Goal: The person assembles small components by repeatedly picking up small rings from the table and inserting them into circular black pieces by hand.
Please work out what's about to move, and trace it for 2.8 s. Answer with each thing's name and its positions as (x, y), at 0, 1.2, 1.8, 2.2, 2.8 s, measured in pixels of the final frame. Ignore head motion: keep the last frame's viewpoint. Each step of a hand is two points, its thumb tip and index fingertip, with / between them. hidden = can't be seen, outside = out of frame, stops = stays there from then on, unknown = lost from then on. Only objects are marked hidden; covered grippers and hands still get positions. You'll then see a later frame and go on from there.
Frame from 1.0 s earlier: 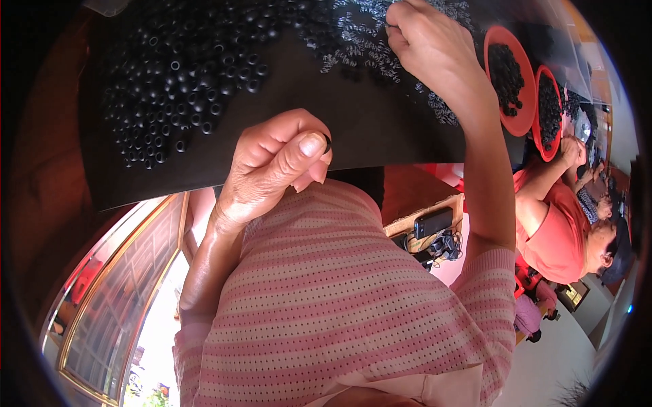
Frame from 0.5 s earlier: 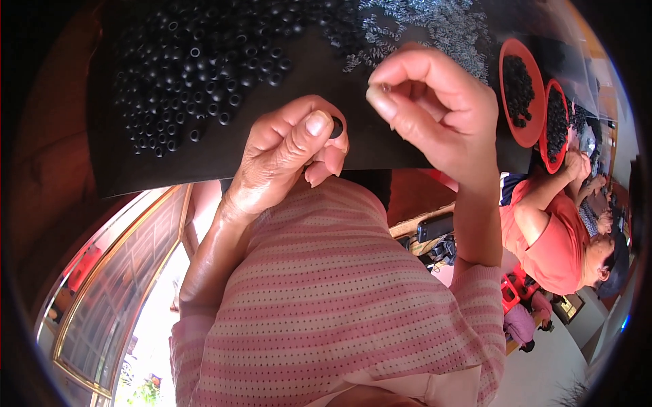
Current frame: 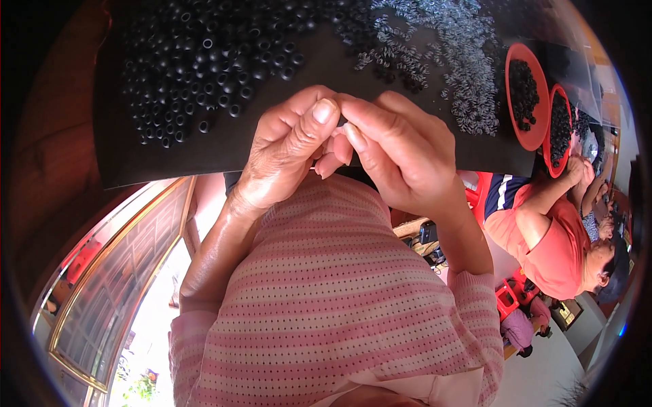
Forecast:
circular black piece: hidden (365, 131) (355, 128) (346, 126) (345, 132)
left hand: (321, 94)/(353, 120) (355, 126)/(363, 142) (353, 124)/(363, 141) (331, 111)/(355, 129) (335, 110)/(356, 137)
right hand: (354, 132)/(348, 102) (377, 46)/(371, 25) (332, 48)/(336, 39) (376, 101)/(360, 86) (377, 132)/(367, 116)

